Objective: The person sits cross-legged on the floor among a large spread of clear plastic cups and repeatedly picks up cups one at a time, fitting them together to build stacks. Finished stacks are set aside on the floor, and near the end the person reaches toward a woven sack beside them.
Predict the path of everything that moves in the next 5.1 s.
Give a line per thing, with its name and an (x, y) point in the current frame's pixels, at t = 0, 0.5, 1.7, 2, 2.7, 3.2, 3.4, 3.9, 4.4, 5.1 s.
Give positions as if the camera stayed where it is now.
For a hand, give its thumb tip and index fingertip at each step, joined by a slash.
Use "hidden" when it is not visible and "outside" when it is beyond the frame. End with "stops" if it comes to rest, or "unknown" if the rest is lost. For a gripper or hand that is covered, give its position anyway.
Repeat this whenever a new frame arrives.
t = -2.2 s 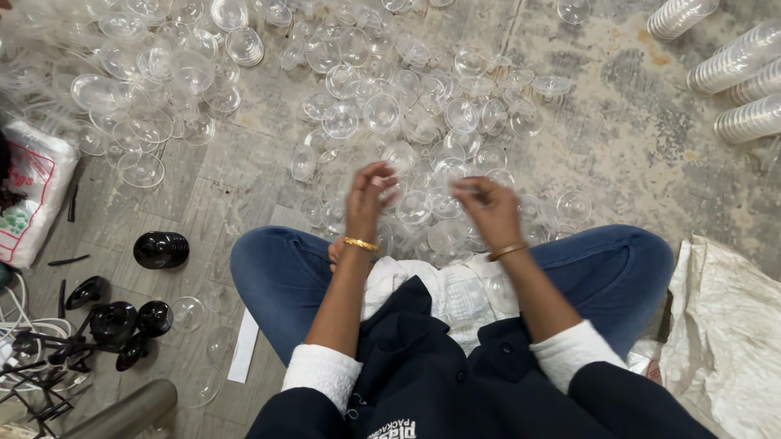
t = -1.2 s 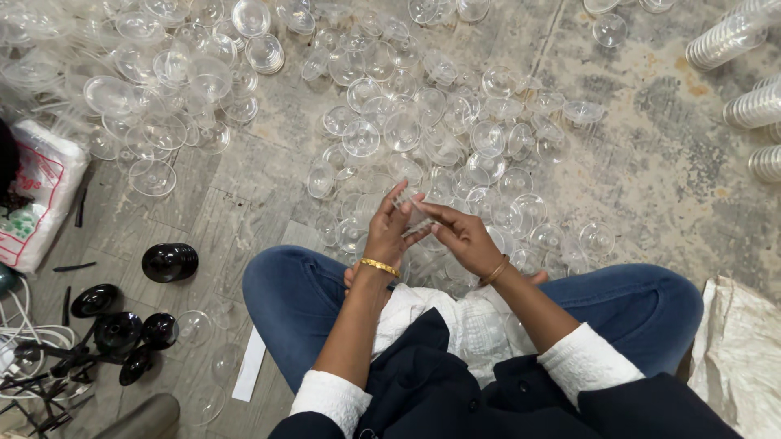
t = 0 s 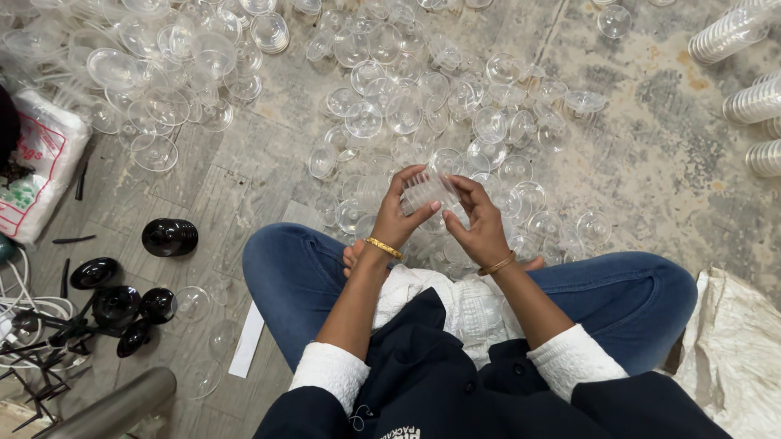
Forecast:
stack of clear plastic cups: (423, 195) (414, 188) (597, 167) (574, 193) hidden hidden hidden hidden hidden hidden
stack of clear plastic cups: hidden hidden hidden hidden hidden hidden hidden (428, 221) (395, 173) (444, 191)
left hand: (438, 206)/(423, 170) (431, 196)/(415, 168) (390, 179)/(400, 157) (388, 188)/(399, 170) (369, 187)/(362, 173) (389, 181)/(362, 156) (401, 180)/(392, 161) (423, 195)/(428, 178) (381, 173)/(383, 159) (450, 213)/(442, 168)
right hand: (443, 215)/(450, 178) (479, 144)/(490, 118) (577, 176)/(601, 153) (575, 201)/(585, 183) (628, 246)/(616, 269) (477, 200)/(485, 178) (471, 217)/(463, 197) (448, 193)/(444, 185) (447, 184)/(448, 157) (473, 188)/(474, 173)

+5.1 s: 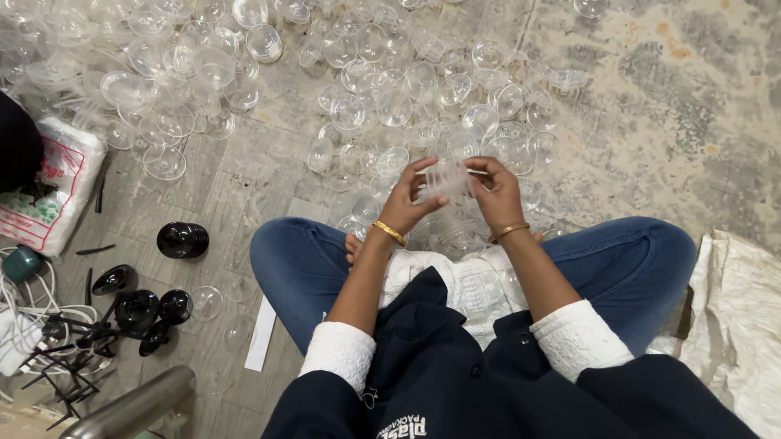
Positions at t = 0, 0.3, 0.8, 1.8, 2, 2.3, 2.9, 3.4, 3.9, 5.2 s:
stack of clear plastic cups: (441, 182) (438, 185) (443, 187) (411, 182) (416, 187) (416, 187) (418, 180) (398, 174) (418, 179) (569, 181)
left hand: (448, 201)/(437, 159) (451, 201)/(443, 162) (442, 189)/(444, 164) (423, 177)/(415, 159) (428, 185)/(422, 168) (423, 181)/(417, 157) (403, 165)/(409, 155) (379, 161)/(389, 150) (397, 165)/(406, 157) (367, 163)/(391, 152)
right hand: (470, 177)/(469, 162) (469, 180)/(461, 166) (466, 195)/(467, 167) (497, 162)/(498, 131) (480, 167)/(489, 154) (439, 180)/(438, 171) (459, 160)/(466, 140) (466, 149)/(470, 134) (444, 170)/(441, 153) (579, 195)/(585, 160)

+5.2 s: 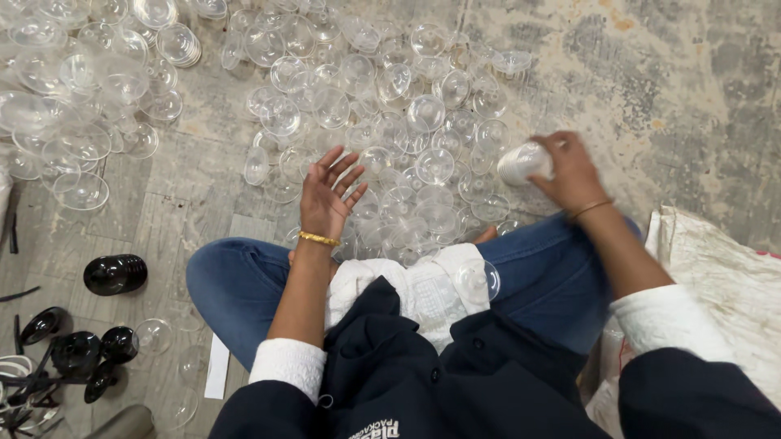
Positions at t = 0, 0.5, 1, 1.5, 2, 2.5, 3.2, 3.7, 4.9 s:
stack of clear plastic cups: hidden hidden hidden (387, 182) (353, 180) (383, 189) (352, 181) (370, 175) (378, 180)
left hand: (310, 167)/(338, 151) (307, 171)/(332, 156) (312, 164)/(331, 152) (365, 181)/(371, 156) (347, 173)/(344, 159) (379, 186)/(383, 154) (336, 168)/(339, 158) (368, 179)/(363, 156) (386, 190)/(368, 155)
right hand: (536, 177)/(538, 141) (603, 157)/(612, 168) (507, 180)/(506, 174) (409, 200)/(400, 162) (428, 163)/(421, 148) (387, 187)/(384, 168) (399, 192)/(397, 165) (379, 184)/(376, 174) (393, 185)/(393, 166)

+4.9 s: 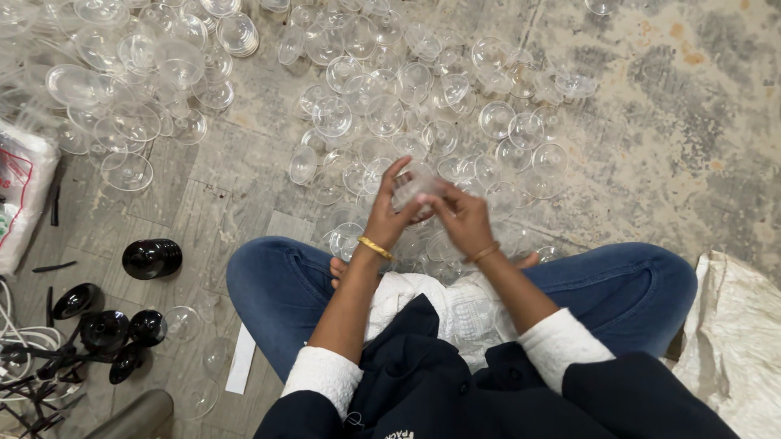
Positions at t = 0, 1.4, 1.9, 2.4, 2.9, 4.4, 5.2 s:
stack of clear plastic cups: (416, 190) (410, 192) (414, 194) (445, 202) (596, 200) hidden hidden
left hand: (424, 202)/(409, 164) (411, 195)/(403, 166) (407, 188)/(407, 167) (410, 189)/(426, 173) (374, 178)/(384, 163) (369, 164)/(379, 151) (386, 178)/(388, 164)
right hand: (431, 197)/(432, 177) (447, 185)/(439, 162) (442, 192)/(435, 167) (446, 230)/(455, 177) (610, 210)/(624, 170) (544, 235)/(550, 225) (439, 170)/(439, 152)

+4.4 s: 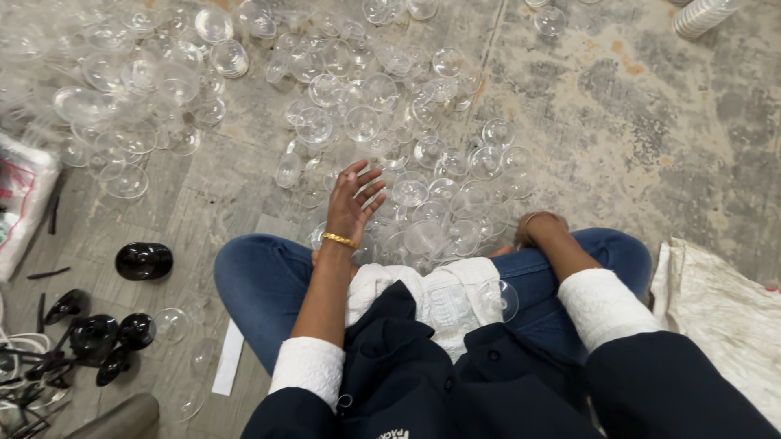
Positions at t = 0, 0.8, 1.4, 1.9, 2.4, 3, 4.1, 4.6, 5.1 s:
stack of clear plastic cups: hidden (372, 194) (392, 195) (397, 203) (399, 193) (308, 186) (370, 178) (378, 186) (384, 184)
left hand: (352, 175)/(362, 164) (369, 188)/(371, 176) (396, 207)/(386, 181) (386, 189)/(396, 176) (391, 200)/(389, 170) (298, 175)/(294, 154) (364, 176)/(363, 157) (371, 191)/(368, 157) (386, 194)/(376, 160)
right hand: (524, 241)/(530, 233) (418, 180)/(417, 164) (433, 187)/(439, 180) (431, 185)/(432, 179) (399, 178)/(403, 179) (377, 166)/(379, 156) (383, 193)/(387, 173) (383, 202)/(385, 176) (403, 197)/(400, 179)

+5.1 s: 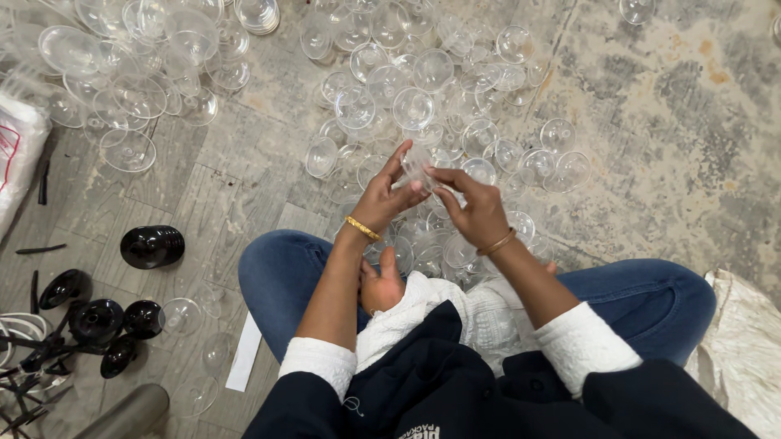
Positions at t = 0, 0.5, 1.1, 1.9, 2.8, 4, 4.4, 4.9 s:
stack of clear plastic cups: (417, 173) (377, 164) (402, 174) (407, 185) (406, 179) (382, 169) (407, 175) (405, 176)
left hand: (418, 185)/(409, 143) (391, 169)/(375, 136) (414, 180)/(403, 145) (395, 160)/(406, 164) (417, 172)/(416, 153) (385, 162)/(373, 137) (394, 162)/(398, 138) (398, 163)/(402, 140)
right hand: (438, 191)/(437, 170) (434, 154)/(427, 139) (427, 190)/(427, 167) (432, 187)/(431, 180) (443, 189)/(439, 180) (422, 156)/(421, 136) (451, 159)/(443, 133) (454, 157)/(454, 128)

